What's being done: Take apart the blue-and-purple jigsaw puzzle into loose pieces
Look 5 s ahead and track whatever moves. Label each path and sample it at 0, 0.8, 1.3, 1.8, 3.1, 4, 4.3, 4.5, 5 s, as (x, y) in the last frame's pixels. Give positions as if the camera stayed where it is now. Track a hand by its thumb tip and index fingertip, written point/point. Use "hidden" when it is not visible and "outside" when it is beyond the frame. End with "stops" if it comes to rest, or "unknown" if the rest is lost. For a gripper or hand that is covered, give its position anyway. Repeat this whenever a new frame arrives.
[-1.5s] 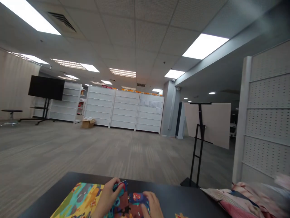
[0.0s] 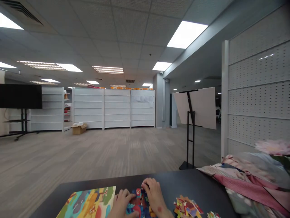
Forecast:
blue-and-purple jigsaw puzzle: (140, 203) (142, 203) (138, 203) (133, 208) (124, 215) outside outside outside outside
left hand: (136, 215)/(137, 198) (142, 213)/(140, 196) (134, 202)/(136, 189) outside/(136, 192) unknown
right hand: (144, 181)/(143, 186) (146, 179)/(145, 191) (141, 191)/(141, 202) (140, 197)/(137, 191) (140, 209)/(142, 207) (147, 213)/(148, 208) (148, 209)/(150, 207) (156, 191)/(159, 200) (142, 217)/(137, 206)

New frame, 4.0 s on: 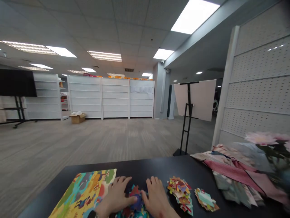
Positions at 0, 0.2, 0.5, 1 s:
blue-and-purple jigsaw puzzle: (135, 203) (136, 203) (142, 203) (134, 212)
left hand: (134, 203)/(133, 181) outside/(129, 189) outside/(131, 195) (130, 203)/(133, 184)
right hand: (144, 191)/(145, 187) (145, 188)/(147, 186) (153, 174)/(155, 181) (140, 193)/(136, 186)

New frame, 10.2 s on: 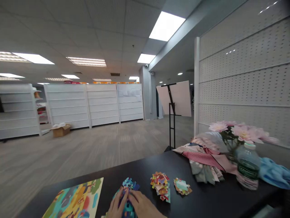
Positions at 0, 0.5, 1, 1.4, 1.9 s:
blue-and-purple jigsaw puzzle: (129, 199) (139, 198) (131, 199) (129, 202) (131, 207)
large pile of red-and-yellow puzzle pieces: (160, 185) (161, 188) (146, 190) (145, 190) (147, 197)
small pile of mint-and-yellow puzzle pieces: (182, 187) (182, 187) (182, 187) (182, 187) (165, 191)
left hand: (122, 209)/(128, 192) (132, 206)/(136, 192) (130, 202)/(131, 185) (132, 205)/(130, 182) outside/(135, 187)
right hand: (129, 214)/(126, 195) (155, 179)/(155, 169) (136, 201)/(136, 181) (130, 198)/(132, 178) (162, 194)/(163, 181)

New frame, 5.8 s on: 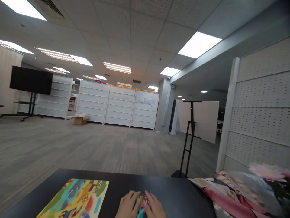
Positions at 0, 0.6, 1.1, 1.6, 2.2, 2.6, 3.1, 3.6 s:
blue-and-purple jigsaw puzzle: (141, 208) outside outside outside outside outside outside outside
left hand: (140, 200)/(142, 194) (141, 212)/(142, 199) (139, 213)/(142, 198) outside/(137, 195) outside/(130, 216) outside outside outside/(149, 208)

